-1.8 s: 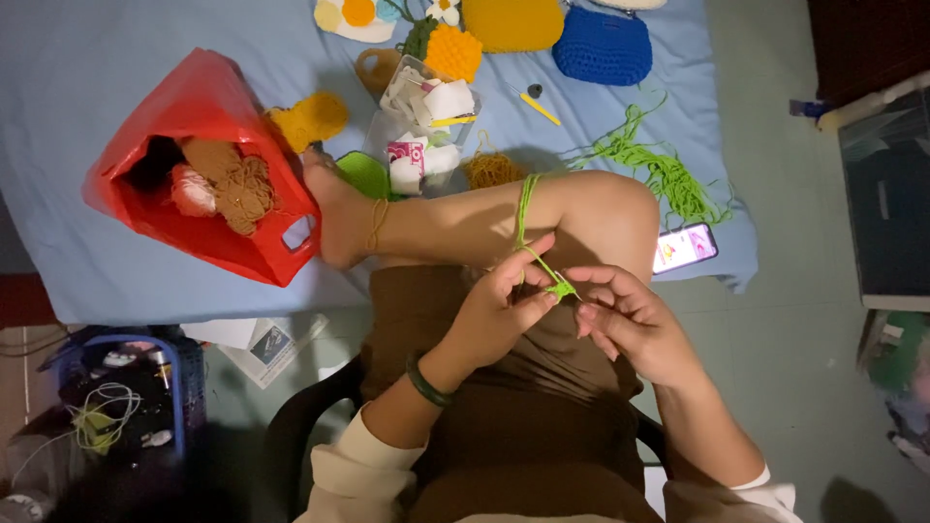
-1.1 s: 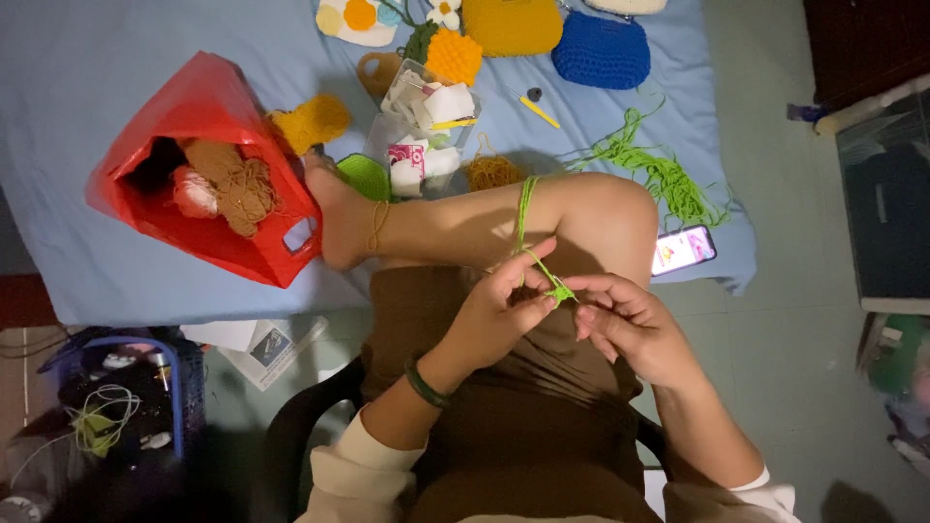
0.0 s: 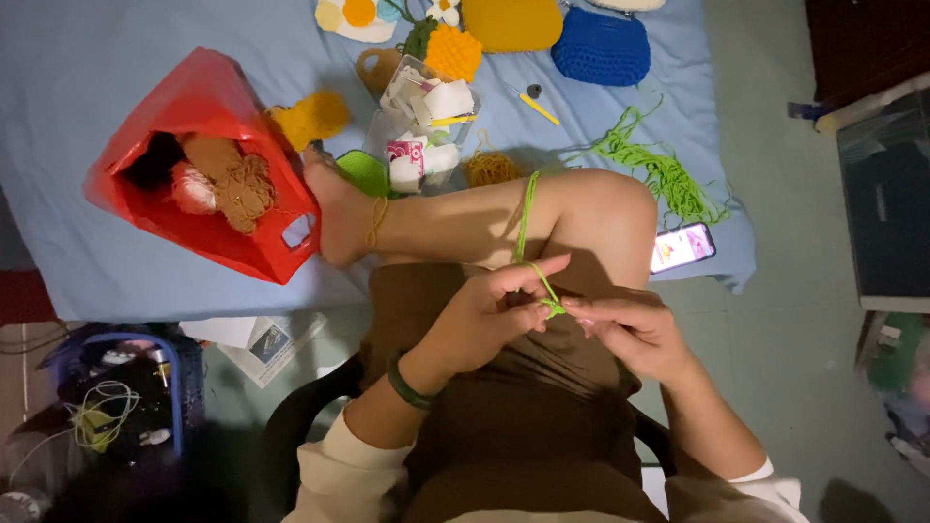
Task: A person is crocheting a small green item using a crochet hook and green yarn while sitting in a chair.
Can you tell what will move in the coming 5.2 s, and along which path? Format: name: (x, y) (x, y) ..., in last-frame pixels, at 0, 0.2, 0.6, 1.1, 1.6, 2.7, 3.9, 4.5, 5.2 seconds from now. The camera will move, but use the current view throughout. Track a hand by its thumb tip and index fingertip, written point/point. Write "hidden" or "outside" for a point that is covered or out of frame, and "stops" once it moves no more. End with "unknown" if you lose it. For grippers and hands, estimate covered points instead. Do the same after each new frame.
small green crochet piece with yarn: (552, 308) (550, 310) (547, 306) (545, 288) (552, 292) (559, 298) (562, 311) stops
yellow-handled crochet hook: (584, 312) (585, 314) (583, 314) (578, 306) (575, 312) (586, 310) (586, 332) (585, 335) (586, 326)
left hand: (543, 312)/(560, 262) (540, 316)/(562, 267) (544, 310)/(571, 267) (528, 289)/(543, 262) (552, 302)/(546, 254) (561, 313)/(561, 302) (560, 311)/(557, 305) (559, 314)/(559, 289) (555, 317)/(558, 296)
right hand: (585, 324)/(569, 306) (598, 321)/(567, 307) (602, 320)/(562, 305) (588, 315)/(567, 297) (570, 307)/(560, 291) (592, 315)/(573, 291) (577, 333)/(570, 298) stops

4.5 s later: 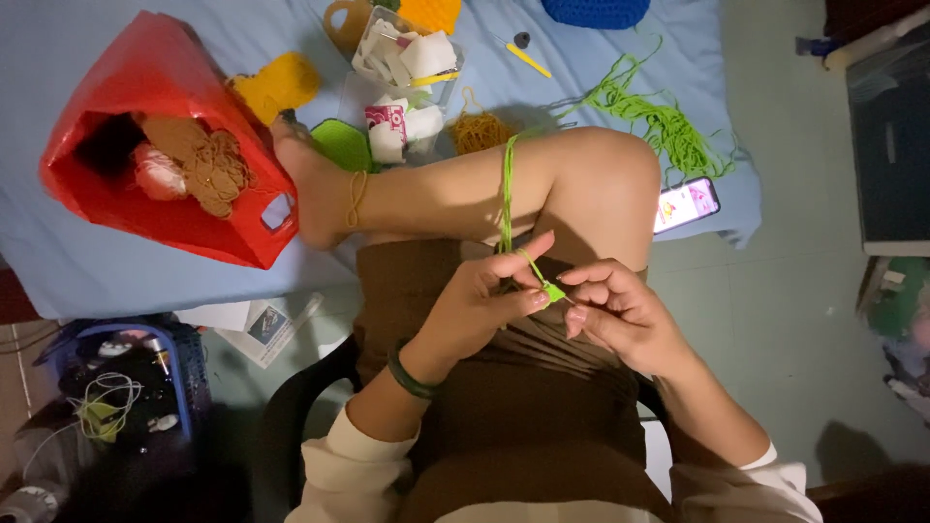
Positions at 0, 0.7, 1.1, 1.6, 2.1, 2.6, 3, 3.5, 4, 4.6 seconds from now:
small green crochet piece with yarn: (554, 292) (554, 286) (554, 285) (554, 288) (554, 287) (568, 286) (567, 285) (555, 283) (568, 277) (549, 287)
yellow-handled crochet hook: (583, 309) (584, 300) (588, 297) (599, 297) (601, 296) (598, 303) (597, 302) (586, 298) (591, 294) (583, 292)
left hand: (554, 293)/(554, 265) (549, 296)/(552, 272) (552, 294)/(556, 255) (547, 296)/(554, 276) (546, 292)/(552, 281) (563, 305)/(569, 276) (566, 296)/(566, 275) (547, 290)/(579, 242) (554, 286)/(559, 234) (541, 292)/(557, 246)
right hand: (576, 312)/(564, 276) (581, 308)/(574, 274) (590, 308)/(581, 270) (596, 309)/(592, 267) (598, 305)/(595, 268) (605, 307)/(577, 277) (599, 306)/(575, 275) (585, 302)/(562, 274) (586, 288)/(577, 261) (600, 297)/(574, 281)

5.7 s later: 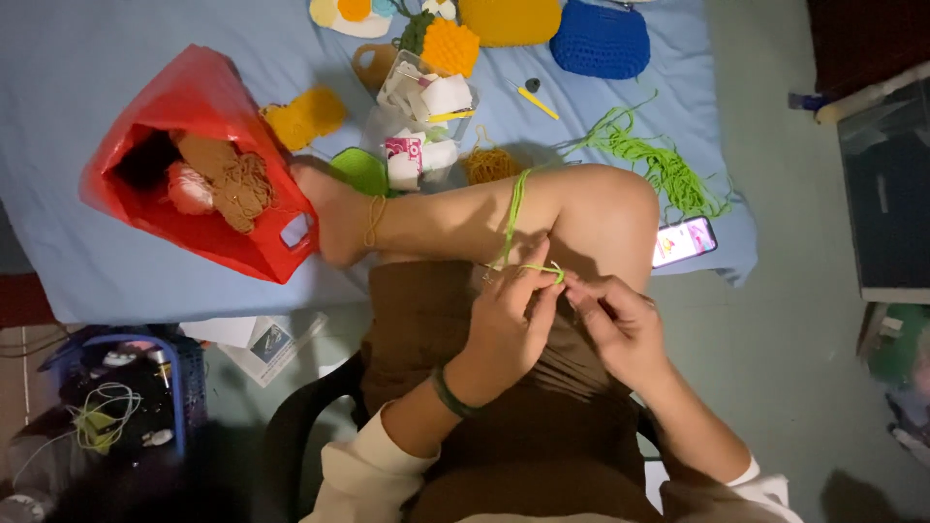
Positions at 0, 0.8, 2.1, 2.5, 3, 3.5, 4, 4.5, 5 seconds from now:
small green crochet piece with yarn: (558, 276) (558, 285) (568, 282) (566, 289) (567, 294) (565, 295) (573, 296) (573, 306) (573, 292)
yellow-handled crochet hook: (581, 295) (590, 300) (591, 306) (592, 305) (603, 304) (597, 309) (598, 314) (599, 317) (597, 324)
left hand: (561, 288)/(555, 281) (544, 293)/(555, 266) (563, 283)/(577, 243) (563, 300)/(562, 287) (565, 310)/(566, 282) (559, 303)/(563, 296) (568, 307)/(572, 292) (566, 320)/(578, 288) (573, 301)/(570, 259)
right hand: (575, 296)/(567, 287) (610, 319)/(581, 287) (585, 299)/(569, 273) (588, 312)/(590, 275) (598, 308)/(598, 296) (604, 317)/(594, 306) (602, 315)/(581, 280) (596, 318)/(577, 293) (590, 298)/(578, 263)

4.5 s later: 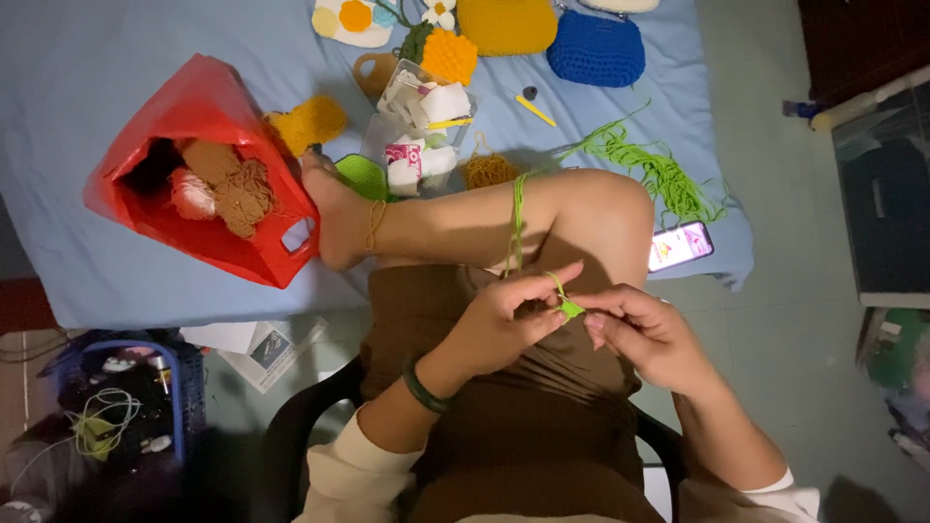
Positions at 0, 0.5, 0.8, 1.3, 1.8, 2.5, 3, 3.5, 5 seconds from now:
small green crochet piece with yarn: (570, 308) (570, 295) (564, 301) (552, 307) (557, 315) (548, 295) (558, 282) (547, 283) (562, 292)
yellow-handled crochet hook: (596, 320) (593, 327) (588, 319) (584, 311) (589, 319) (584, 307) (583, 297) (590, 302) (589, 307)
left hand: (563, 322)/(574, 290) (569, 304)/(567, 263) (553, 307)/(560, 271) (545, 301)/(564, 267) (546, 308)/(567, 266) (550, 297)/(552, 292) (555, 286)/(560, 268) (551, 294)/(551, 275) (557, 305)/(559, 295)
right hand: (593, 321)/(574, 296) (586, 301)/(575, 266) (585, 314)/(572, 290) (603, 314)/(570, 298) (595, 325)/(572, 308) (604, 317)/(579, 315) (587, 306)/(567, 304) (595, 308)/(568, 295) (582, 313)/(570, 287)

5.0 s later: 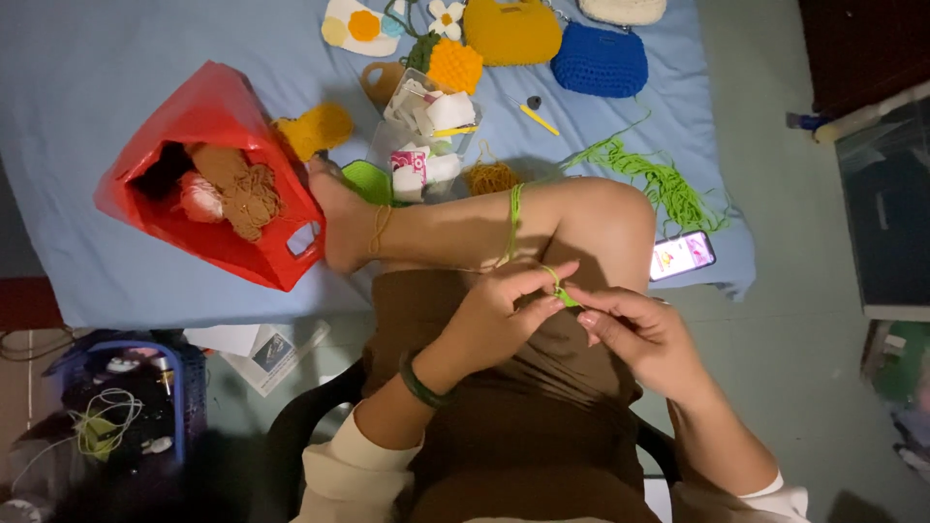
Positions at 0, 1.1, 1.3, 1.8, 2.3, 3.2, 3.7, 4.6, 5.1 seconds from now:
small green crochet piece with yarn: (565, 296) (566, 295) (567, 296) (572, 300) (571, 300) (562, 296) (570, 296) (553, 308) (547, 309)
left hand: (560, 309)/(562, 299) (564, 304)/(558, 255) (564, 302)/(560, 259) (567, 300)/(564, 286) (568, 308)/(570, 276) (559, 308)/(568, 282) (562, 299)/(559, 249) (545, 304)/(560, 257) (542, 301)/(559, 258)
right hand: (585, 318)/(573, 292) (591, 310)/(588, 296) (598, 312)/(591, 301) (608, 321)/(592, 311) (601, 317)/(586, 285) (586, 311)/(570, 292) (588, 307)/(580, 276) (615, 314)/(571, 300) (610, 312)/(562, 310)

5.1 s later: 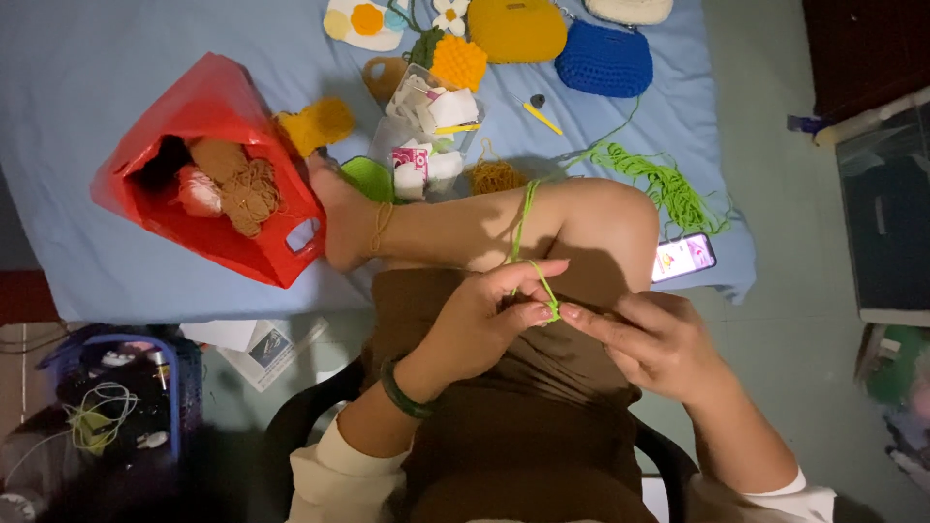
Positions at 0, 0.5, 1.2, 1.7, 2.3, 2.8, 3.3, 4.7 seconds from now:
small green crochet piece with yarn: (552, 312) (551, 290) (560, 294) (562, 278) (582, 286) (582, 288) (572, 291) (571, 292)
left hand: (547, 304)/(565, 261) (551, 294)/(553, 270) (558, 309)/(553, 253) (551, 281)/(570, 250) (576, 295)/(571, 287) (572, 297)/(568, 306) (570, 301)/(569, 265) (566, 298)/(555, 244)
right hand: (616, 316)/(568, 313) (599, 318)/(573, 309) (586, 314)/(575, 311) (621, 313)/(580, 284) (603, 303)/(585, 274) (602, 305)/(587, 277) (595, 308)/(581, 289) (595, 310)/(591, 299)

